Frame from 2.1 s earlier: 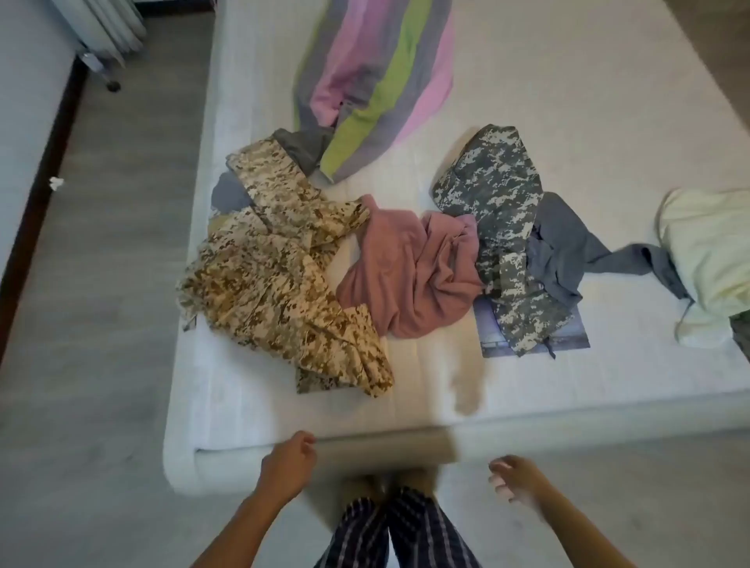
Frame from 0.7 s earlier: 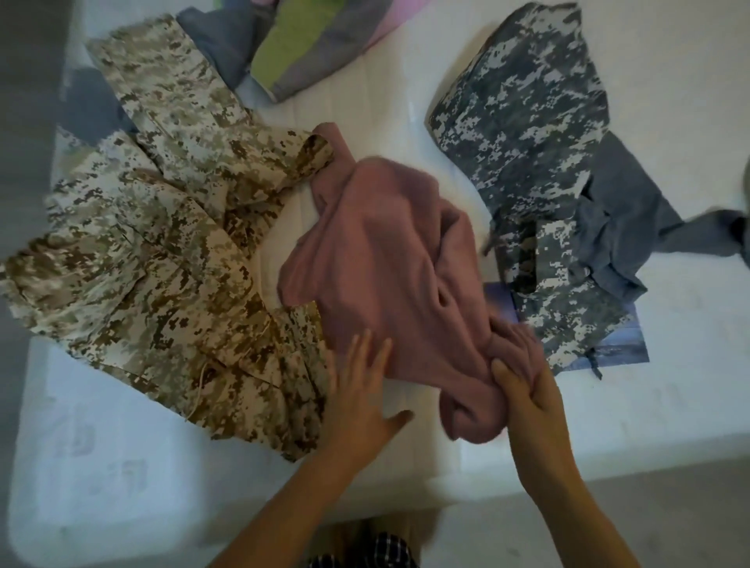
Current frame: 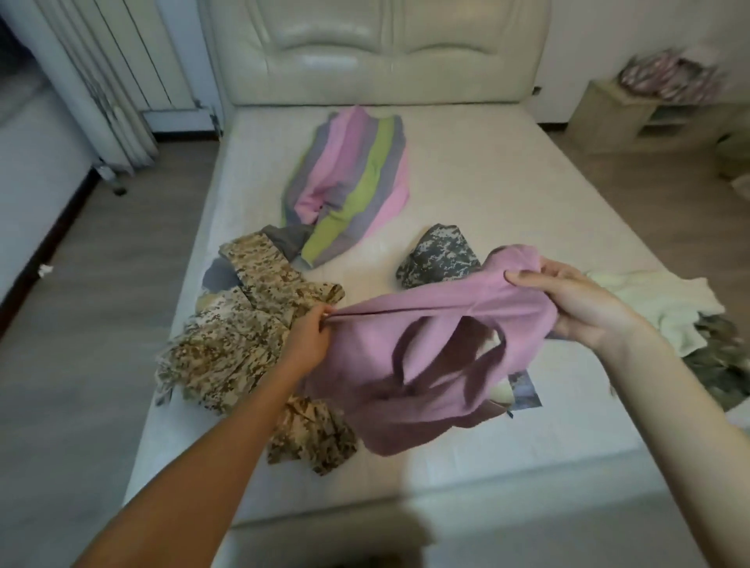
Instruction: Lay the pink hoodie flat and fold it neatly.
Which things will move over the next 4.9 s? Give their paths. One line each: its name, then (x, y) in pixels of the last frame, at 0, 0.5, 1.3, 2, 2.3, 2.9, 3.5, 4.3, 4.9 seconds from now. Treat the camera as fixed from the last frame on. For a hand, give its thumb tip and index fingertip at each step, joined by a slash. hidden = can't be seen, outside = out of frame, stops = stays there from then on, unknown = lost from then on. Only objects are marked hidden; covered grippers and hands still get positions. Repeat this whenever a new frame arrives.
pink long-sleeved top: (416, 357) (339, 367) (444, 398) (377, 353) (384, 352) (447, 444) (397, 390) (395, 404) (392, 405)
left hand: (328, 323)/(337, 317) (308, 252)/(306, 252) (440, 276)/(432, 289) (305, 239)/(287, 250) (276, 265)/(293, 268) (293, 383)/(294, 374) (340, 329)/(331, 314) (361, 462)/(351, 426) (341, 485)/(331, 485)
right hand: (505, 276)/(498, 270) (550, 322)/(559, 310) (482, 356)/(492, 284) (497, 350)/(479, 348) (536, 305)/(534, 330) (606, 407)/(596, 403) (450, 338)/(451, 324) (474, 455)/(498, 445) (445, 459)/(468, 463)

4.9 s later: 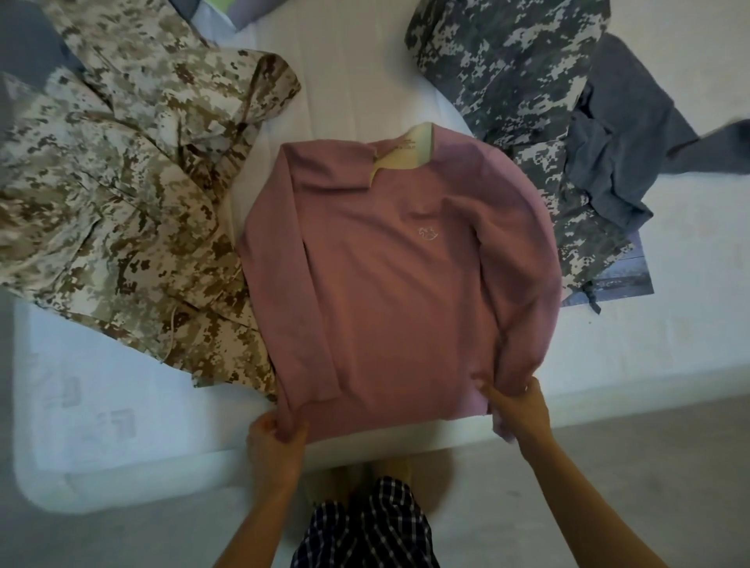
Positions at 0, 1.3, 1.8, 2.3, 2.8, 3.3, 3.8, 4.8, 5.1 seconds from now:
pink long-sleeved top: (393, 293) (401, 295) (400, 279) (392, 283) (390, 288) (374, 295) (379, 290) (385, 277) (382, 280)
left hand: (308, 420)/(294, 415) (341, 173)/(332, 147) (299, 124)/(301, 129) (365, 221)/(352, 190) (376, 331)/(368, 313) (315, 287)/(320, 289) (336, 290)/(334, 273) (292, 148)/(309, 138) (286, 147)/(293, 141)
right hand: (476, 382)/(510, 382) (475, 149)/(468, 145) (499, 126)/(490, 124) (462, 229)/(472, 195) (587, 353)/(595, 366) (434, 289)/(438, 279) (450, 230)/(419, 216) (436, 198)/(417, 183) (525, 161)/(523, 163)

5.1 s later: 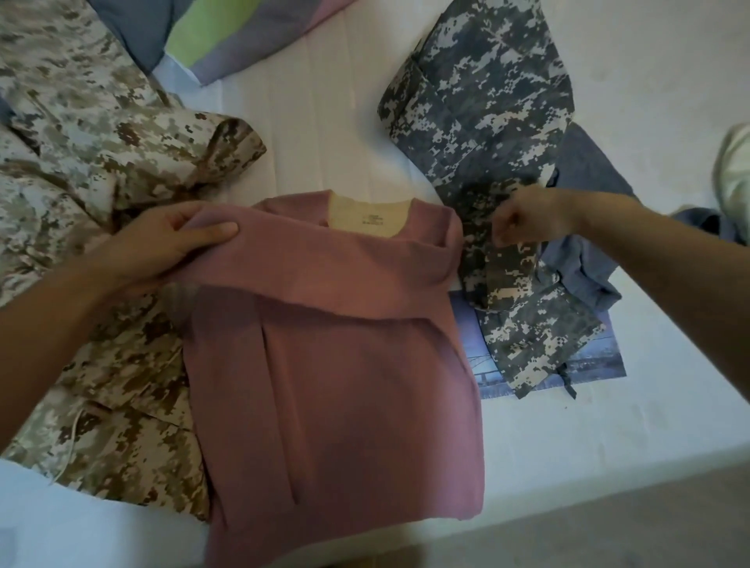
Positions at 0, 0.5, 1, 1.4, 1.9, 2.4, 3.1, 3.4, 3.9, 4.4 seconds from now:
pink long-sleeved top: (346, 363) (346, 359) (355, 361) (363, 356) (343, 373) (321, 387) (359, 364) stops
left hand: (237, 227)/(247, 216) (248, 180)/(273, 170) (247, 268)/(225, 238) (237, 513)/(246, 479) (234, 516)/(237, 453) (246, 321)/(222, 300) (262, 275)/(238, 253) (293, 252)/(285, 213) (291, 247)/(278, 232) (264, 239)/(238, 244)
right hand: (498, 243)/(496, 244) (428, 269)/(418, 264) (454, 234)/(455, 214) (286, 475)/(297, 462) (260, 471)/(268, 487) (224, 189)/(200, 174) (479, 249)/(473, 247) (497, 243)/(499, 251) (454, 254)/(446, 215) (448, 259)/(475, 215)

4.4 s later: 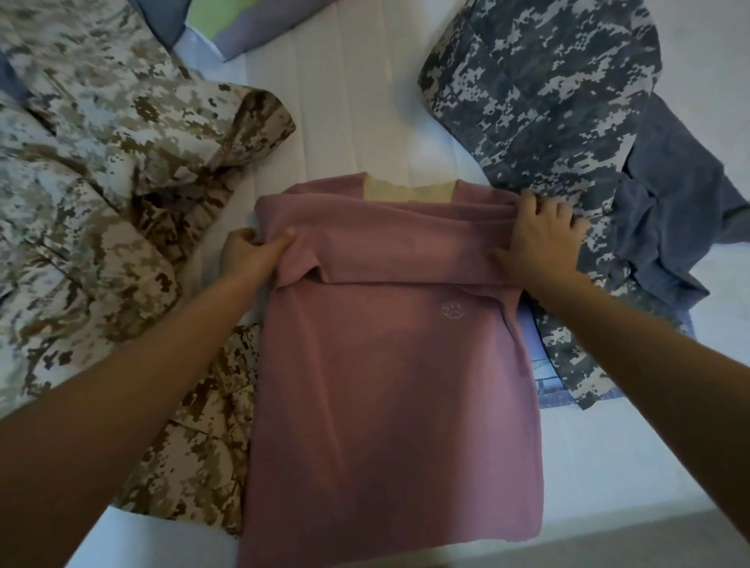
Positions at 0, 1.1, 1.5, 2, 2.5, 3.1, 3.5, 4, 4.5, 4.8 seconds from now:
pink long-sleeved top: (398, 363) (383, 356) (384, 404) (385, 385) (384, 369) (380, 352) (381, 445) (385, 448) (387, 446) (388, 442)
left hand: (294, 227)/(265, 234) (279, 567)/(254, 543) outside (267, 511)/(254, 472) (294, 259)/(267, 197) (252, 224)/(246, 216) (246, 501)/(270, 474) (273, 360)/(255, 390) (292, 370)/(275, 302) (267, 339)/(267, 333)
right hand: (500, 249)/(533, 197) (504, 513)/(526, 501) outside (514, 427)/(530, 403) (469, 232)/(453, 181) (525, 217)/(528, 202) (516, 494)/(489, 456) (487, 363)/(494, 367) (481, 361)/(476, 298) (515, 337)/(531, 337)

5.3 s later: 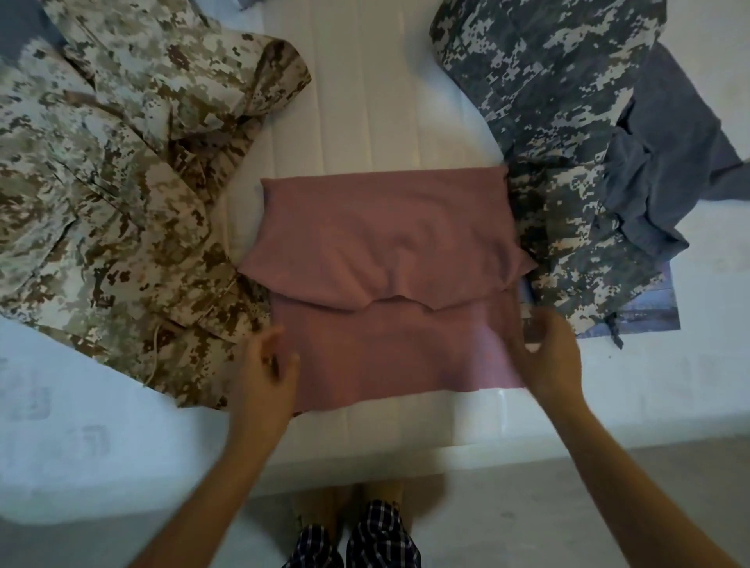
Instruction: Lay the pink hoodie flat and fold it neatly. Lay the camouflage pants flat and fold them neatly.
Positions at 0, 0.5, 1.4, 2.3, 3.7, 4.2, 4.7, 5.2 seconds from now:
pink long-sleeved top: (393, 287) (394, 288) (394, 287) (392, 316) (421, 322) (442, 329) stops
left hand: (293, 350)/(280, 327) (304, 386)/(304, 393) (320, 257)/(305, 260) (312, 385)/(268, 355) (486, 417)/(472, 341) (412, 357)/(399, 309) (420, 311)/(409, 270) (409, 351)/(383, 327)
right hand: (508, 323)/(524, 320) (511, 362)/(517, 372) (466, 258)/(469, 259) (490, 348)/(533, 327) (484, 307)/(445, 305) (490, 341)/(492, 344) (457, 327)/(480, 294) (465, 338)/(499, 328)

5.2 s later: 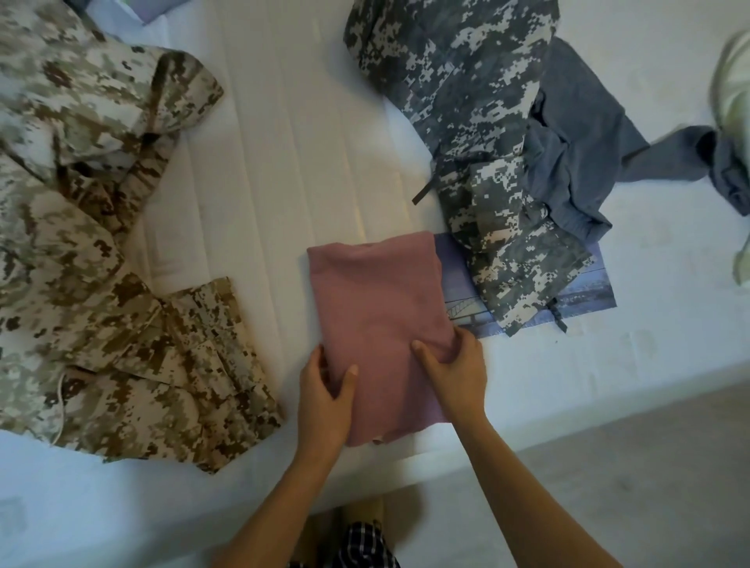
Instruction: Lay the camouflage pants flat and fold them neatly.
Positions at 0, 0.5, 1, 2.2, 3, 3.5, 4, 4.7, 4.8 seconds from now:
pink long-sleeved top: (384, 337) (397, 369) (414, 384) (414, 384) (414, 384) hidden hidden hidden hidden
gray camouflage pants: (469, 135) (469, 135) (468, 112) hidden hidden hidden hidden hidden hidden
left hand: (357, 364)/(330, 341) (357, 387)/(338, 360) (296, 375)/(290, 342) unknown
right hand: (414, 342)/(448, 327) (433, 368)/(454, 364) (487, 218)/(523, 197) unknown

